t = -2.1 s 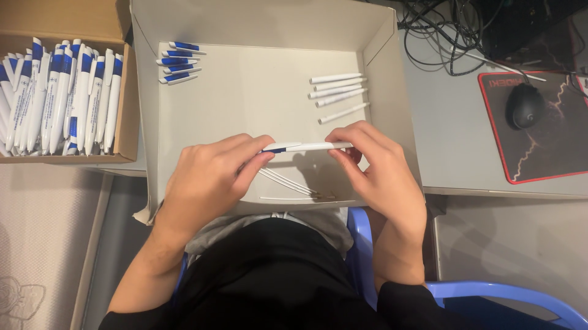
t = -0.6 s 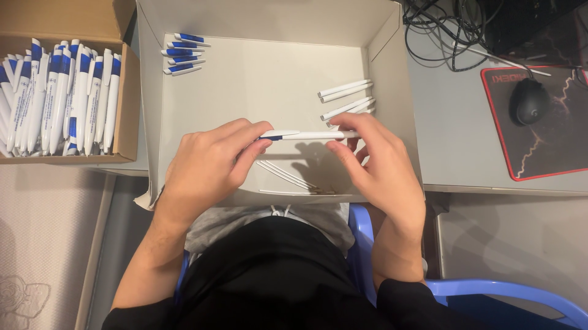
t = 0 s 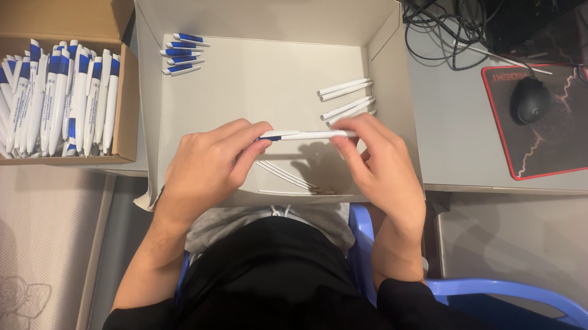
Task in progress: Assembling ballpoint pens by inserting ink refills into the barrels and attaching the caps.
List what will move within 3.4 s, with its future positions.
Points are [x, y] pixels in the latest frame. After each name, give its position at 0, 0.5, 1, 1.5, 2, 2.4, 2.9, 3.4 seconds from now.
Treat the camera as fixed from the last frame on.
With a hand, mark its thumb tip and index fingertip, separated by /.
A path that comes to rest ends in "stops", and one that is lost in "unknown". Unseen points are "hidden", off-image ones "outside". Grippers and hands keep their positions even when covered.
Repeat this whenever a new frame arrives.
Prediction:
right hand: [339, 137]/[333, 131] [342, 133]/[338, 145] [339, 135]/[337, 143] [338, 137]/[336, 137] [338, 142]/[338, 136] [333, 143]/[333, 128] [343, 137]/[341, 155] [336, 145]/[332, 152]

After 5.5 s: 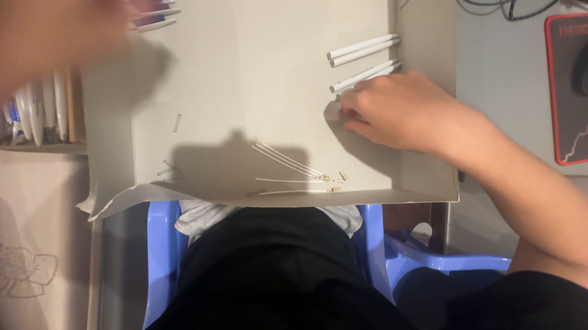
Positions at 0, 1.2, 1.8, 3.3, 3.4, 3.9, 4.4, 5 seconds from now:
white pen barrel: hidden hidden hidden hidden [332, 47] [283, 118] stops
thin white ink refill: hidden [272, 146] [301, 79] [229, 17] [218, 13] [248, 51] [268, 79] [278, 92]
small metal spring: [177, 122] [232, 108] [261, 102] [250, 94] [252, 86] [281, 108] hidden hidden
left hand: [90, 67]/[63, 60] [216, 104]/[222, 106] [256, 109]/[260, 108] [253, 84]/[251, 86] [243, 74]/[241, 73] [284, 99]/[275, 99] [287, 108]/[281, 106] [287, 125]/[285, 119]
right hand: [353, 120]/[362, 123] [290, 142]/[300, 144] [292, 88]/[296, 90] [349, 80]/[355, 84] [345, 79]/[352, 83] [284, 131]/[290, 116] stops

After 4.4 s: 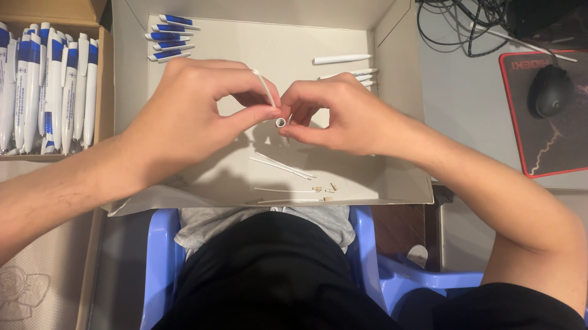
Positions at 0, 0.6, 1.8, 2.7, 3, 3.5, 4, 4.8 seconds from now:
white pen barrel: [281, 124] [283, 126] hidden hidden hidden hidden hidden [287, 140]
thin white ink refill: [267, 93] [275, 105] hidden hidden hidden hidden hidden hidden
left hand: [282, 115]/[278, 113] [282, 132]/[281, 127] [264, 135]/[277, 131] [285, 129]/[260, 142] [284, 128]/[266, 140] [278, 117]/[259, 137] [245, 120]/[251, 128] [254, 125]/[248, 140]
right hand: [282, 133]/[283, 124] [279, 134]/[285, 126] [363, 194]/[377, 176] [399, 178]/[393, 198] [394, 165]/[391, 184] [351, 178]/[364, 167] [344, 169]/[330, 168] [322, 138]/[325, 136]

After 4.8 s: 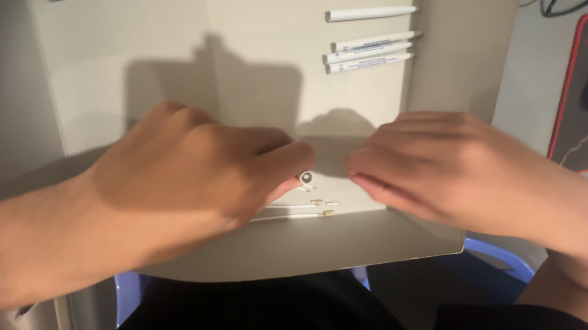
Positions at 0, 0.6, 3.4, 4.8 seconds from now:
white pen barrel: [306, 179] [300, 182] hidden [290, 126]
left hand: [253, 146]/[247, 180] [293, 156]/[262, 179] [219, 114]/[183, 117] [219, 192]/[222, 229]
right hand: [357, 179]/[362, 173] [335, 189]/[310, 170] [336, 138]/[304, 115] [289, 131]/[277, 119]

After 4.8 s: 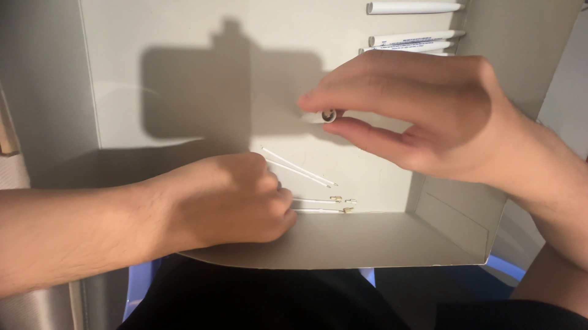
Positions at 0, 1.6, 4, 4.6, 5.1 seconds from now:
white pen barrel: [326, 116] [336, 104] hidden hidden [369, 182]
blue pen cap with white clip: hidden [292, 33] hidden hidden [274, 179]
left hand: [240, 178]/[239, 216] [281, 0]/[273, 18] unknown
right hand: [324, 121]/[314, 107] [333, 114]/[324, 99] unknown

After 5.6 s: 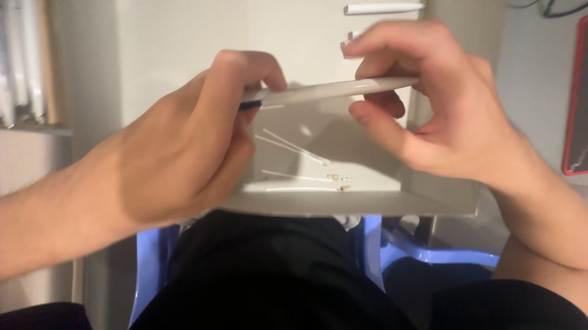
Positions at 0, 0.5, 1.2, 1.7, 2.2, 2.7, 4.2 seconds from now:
white pen barrel: [345, 89] [321, 122] [335, 124] [335, 122] [336, 122] [338, 117] [337, 122]
blue pen cap with white clip: [252, 100] [252, 117] [263, 125] stops
left hand: [231, 118]/[272, 96] [255, 129]/[262, 107] [249, 137]/[261, 112] [244, 133]/[259, 111] [248, 134]/[260, 114] [248, 133]/[262, 113] [250, 134]/[264, 117]
right hand: [358, 100]/[362, 49] [342, 133]/[336, 124] [369, 129]/[360, 126] [370, 131]/[364, 107] [381, 123]/[377, 126] [388, 122]/[375, 112] [389, 119]/[383, 141]

